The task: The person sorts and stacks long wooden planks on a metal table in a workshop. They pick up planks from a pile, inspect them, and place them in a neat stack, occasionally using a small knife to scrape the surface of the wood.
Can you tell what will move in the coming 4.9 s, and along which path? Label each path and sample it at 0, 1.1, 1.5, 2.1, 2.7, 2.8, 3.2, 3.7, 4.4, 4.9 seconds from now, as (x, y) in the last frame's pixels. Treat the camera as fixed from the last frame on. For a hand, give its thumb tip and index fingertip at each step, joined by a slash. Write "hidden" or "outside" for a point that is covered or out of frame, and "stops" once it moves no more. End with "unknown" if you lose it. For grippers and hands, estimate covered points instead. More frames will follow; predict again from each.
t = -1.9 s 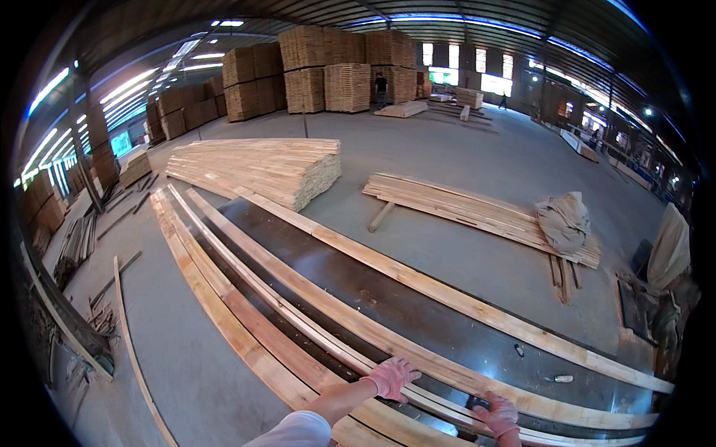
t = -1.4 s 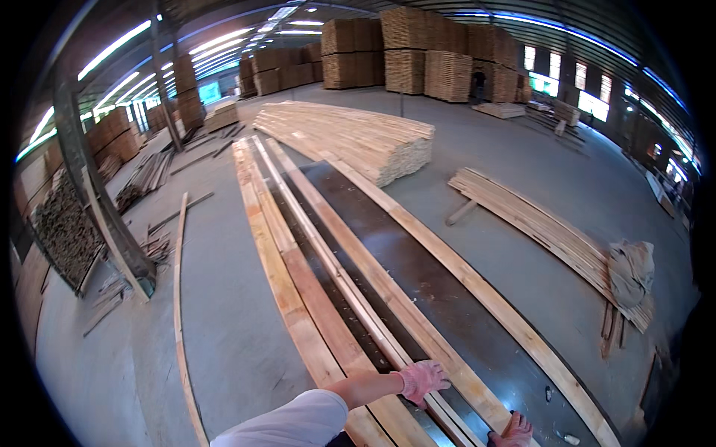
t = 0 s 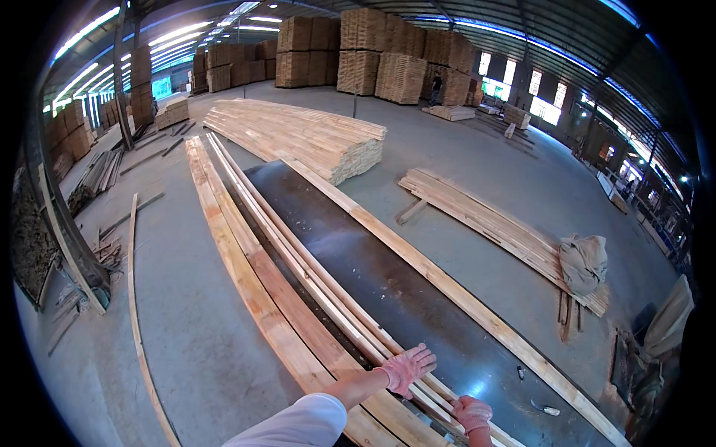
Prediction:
bundle of long pale wooden planks: (352, 330) (344, 316) (433, 399) outside stops
left hand: (411, 397)/(433, 363) (409, 396)/(421, 372) (409, 397)/(426, 372) (392, 384)/(412, 358) stops
right hand: (452, 402)/(459, 406) (438, 421)/(466, 400) (434, 419)/(458, 404) (429, 413)/(453, 398) stops

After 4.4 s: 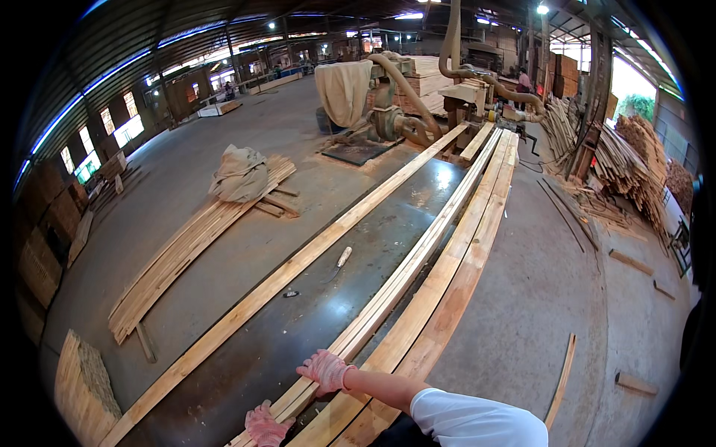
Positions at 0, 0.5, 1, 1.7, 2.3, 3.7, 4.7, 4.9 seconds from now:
bundle of long pale wooden planks: (377, 306) (377, 306) (376, 306) (375, 307) (376, 309) (424, 244) (428, 239) (418, 246)
long knotty wooden plank: (478, 141) (478, 141) (478, 141) (478, 141) (478, 141) (478, 141) (430, 182) (426, 188)
left hand: (293, 421)/(266, 403) (294, 422)/(266, 403) (295, 422)/(267, 402) (296, 421)/(265, 402) (298, 422)/(268, 403) (292, 404)/(270, 389) (420, 235)/(403, 226) (421, 230)/(404, 222)
right hand: (320, 395)/(303, 371) (320, 394)/(303, 369) (322, 394)/(303, 369) (321, 394)/(301, 368) (340, 374)/(320, 344) (377, 327)/(369, 301) (376, 317)/(366, 309) (378, 315)/(370, 301)

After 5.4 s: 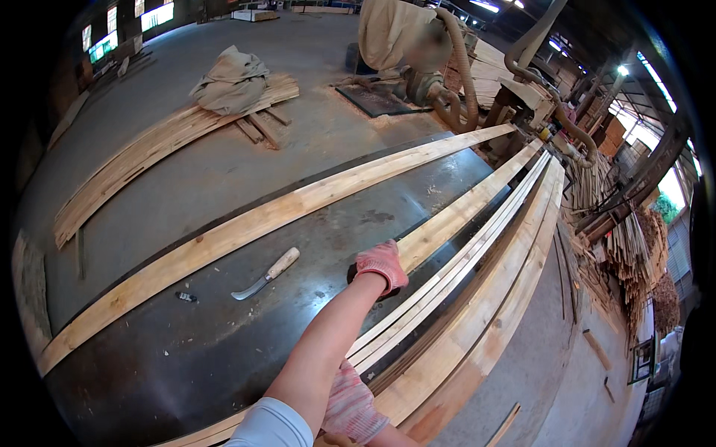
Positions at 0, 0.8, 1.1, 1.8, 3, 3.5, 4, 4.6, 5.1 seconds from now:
bundle of long pale wooden planks: (416, 305) (399, 321) (382, 340) (408, 314) (429, 300) (425, 298) (392, 325) (396, 329) (380, 341)
long knotty wooden plank: (462, 209) (457, 210) (439, 228) (393, 262) (368, 266) (378, 263) (358, 292) (330, 299) (330, 300)
left hand: (404, 278)/(387, 247) (400, 279)/(383, 251) (356, 313)/(340, 279) (184, 408)/(168, 367) (332, 322)/(308, 266) (364, 308)/(341, 269) (385, 295)/(370, 265) (379, 302)/(361, 269) (294, 358)/(277, 321)
right hand: (315, 405)/(300, 357) (301, 414)/(297, 365) (318, 410)/(309, 367) (306, 400)/(299, 358) (305, 402)/(298, 357) (301, 405)/(301, 355) (316, 406)/(316, 360) (313, 407)/(308, 363) (315, 405)/(308, 362)

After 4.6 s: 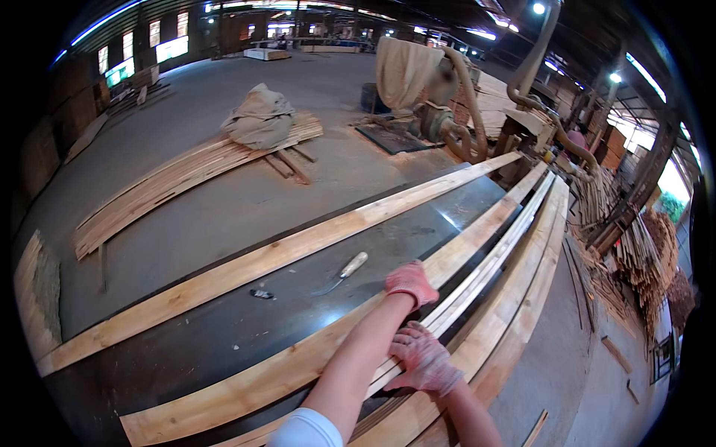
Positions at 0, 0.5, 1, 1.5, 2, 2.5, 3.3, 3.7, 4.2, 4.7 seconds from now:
bundle of long pale wooden planks: (453, 306) (440, 319) (430, 324) (425, 325) (436, 312) (454, 300) (433, 321) (441, 312) (452, 302) (466, 284)
long knotty wooden plank: (375, 312) (380, 307) (351, 327) (341, 336) (385, 297) (412, 274) (370, 314) (394, 301) (417, 289) (439, 268)
left hand: (433, 295)/(414, 271) (364, 347)/(345, 317) (236, 416)/(223, 376) (186, 434)/(172, 396) (384, 310)/(366, 271) (432, 288)/(414, 264) (314, 381)/(295, 344) (226, 420)/(211, 377) (217, 392)/(199, 344) (410, 310)/(390, 281)
right hand: (385, 386)/(380, 346) (385, 386)/(378, 346) (385, 381)/(379, 341) (382, 382)/(378, 341) (372, 389)/(368, 345) (371, 393)/(361, 346) (383, 387)/(376, 348) (383, 380)/(376, 341) (376, 384)/(372, 344) (371, 388)/(371, 345)

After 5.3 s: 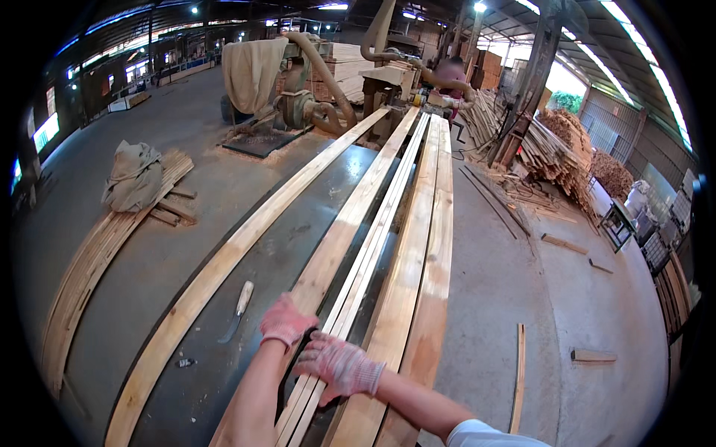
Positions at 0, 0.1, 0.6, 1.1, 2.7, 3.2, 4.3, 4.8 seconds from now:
bundle of long pale wooden planks: (349, 296) (351, 291) (361, 261) (373, 239) (420, 132) stops
long knotty wooden plank: (315, 279) (318, 276) (326, 260) (346, 233) (396, 139) (397, 143) stops
left hand: (318, 320)/(289, 300) (313, 326)/(283, 306) (307, 332)/(275, 305) (348, 317)/(319, 294) (419, 130)/(403, 123) (417, 127)/(402, 121) (416, 128)/(405, 125) (413, 132)/(402, 129)
right hand: (327, 400)/(300, 369) (322, 404)/(296, 373) (315, 407)/(284, 367) (339, 412)/(320, 399) (474, 164)/(474, 167) (418, 122)/(411, 116) (414, 127)/(408, 123) (410, 131)/(401, 126)

